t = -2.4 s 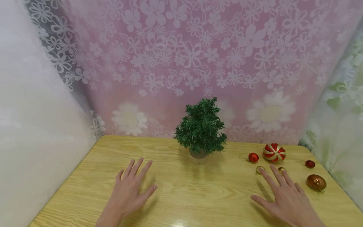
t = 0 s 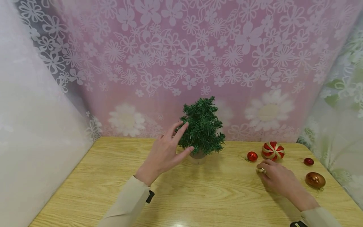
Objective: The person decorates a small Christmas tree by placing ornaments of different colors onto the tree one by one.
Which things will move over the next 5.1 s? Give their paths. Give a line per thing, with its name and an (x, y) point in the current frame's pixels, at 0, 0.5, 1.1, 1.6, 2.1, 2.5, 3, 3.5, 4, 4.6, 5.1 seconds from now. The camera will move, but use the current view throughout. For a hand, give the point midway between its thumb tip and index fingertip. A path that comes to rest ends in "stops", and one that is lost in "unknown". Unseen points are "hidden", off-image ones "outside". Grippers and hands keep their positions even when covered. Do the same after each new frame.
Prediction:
small pale gold ball ornament: (260, 169) (262, 171) (259, 171) (252, 169) (249, 168) (244, 167) (242, 165) (239, 164) (232, 166) (224, 171) (223, 172)
left hand: (195, 135) (195, 137) (196, 139) (198, 139) (198, 139) (198, 139) (197, 140) (198, 147) (210, 168) (219, 173) (214, 176)
right hand: (260, 172) (261, 174) (259, 175) (252, 172) (251, 171) (247, 170) (244, 171) (239, 168) (234, 172) (226, 177) (226, 179)

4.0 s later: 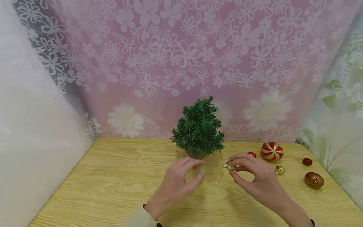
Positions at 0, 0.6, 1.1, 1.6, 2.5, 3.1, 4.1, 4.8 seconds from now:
small pale gold ball ornament: (231, 166) (223, 171) (222, 172) (226, 176) (224, 178) (208, 183) (210, 173) (207, 152)
left hand: (210, 168) (218, 174) (214, 176) (207, 171) (209, 173) (208, 174) (208, 161) (204, 140)
right hand: (233, 172) (225, 177) (225, 179) (225, 181) (219, 180) (220, 177) (219, 165) (218, 144)

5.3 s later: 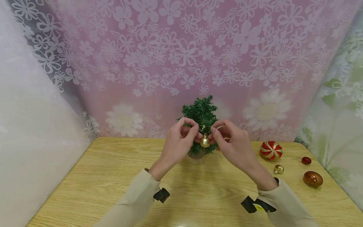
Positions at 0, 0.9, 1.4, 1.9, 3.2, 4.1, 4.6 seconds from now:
small pale gold ball ornament: (205, 143) (207, 141) (220, 134) stops
large copper ball ornament: (313, 179) (313, 179) (313, 179) (313, 179) (311, 180) (293, 166) (281, 161)
left hand: (202, 127) (205, 127) (198, 127) (182, 126) (187, 135) (189, 141) (191, 143)
right hand: (215, 131) (214, 130) (225, 136) (261, 144) (311, 179) (294, 166) (284, 162)

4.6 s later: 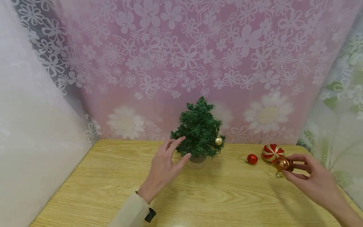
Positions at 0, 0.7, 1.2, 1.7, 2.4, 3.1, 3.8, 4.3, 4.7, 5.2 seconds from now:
large copper ball ornament: (283, 164) (270, 163) (261, 161) (245, 163) (233, 170) (234, 173) (239, 180) (237, 180) (211, 187) (214, 184)
left hand: (192, 146) (196, 149) (200, 151) (209, 163) (220, 175) (213, 171) (217, 173) (218, 174) (215, 174) (213, 171)
right hand: (287, 165) (273, 162) (265, 162) (251, 164) (240, 171) (237, 174) (232, 178) (225, 179) (223, 177) (222, 175)

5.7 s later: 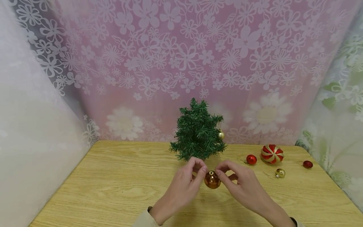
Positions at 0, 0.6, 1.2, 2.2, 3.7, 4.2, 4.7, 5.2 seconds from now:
large copper ball ornament: (213, 180) (209, 172) (207, 168) (204, 153) (205, 153) (202, 156) stops
left hand: (210, 168) (207, 156) (205, 150) (203, 135) (205, 138) (200, 142) (198, 145) (196, 144)
right hand: (219, 172) (216, 160) (214, 152) (210, 136) (210, 137) (231, 140) (257, 150) (273, 160)

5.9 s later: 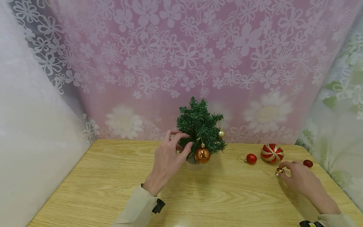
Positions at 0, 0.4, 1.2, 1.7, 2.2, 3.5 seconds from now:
small shiny gold ball ornament: (280, 172) (281, 173) (280, 163) (272, 158) (267, 158) (245, 165)
left hand: (195, 140) (194, 142) (191, 141) (195, 143) (198, 145) (206, 150)
right hand: (282, 170) (281, 173) (278, 164) (273, 157) (267, 160) (249, 169)

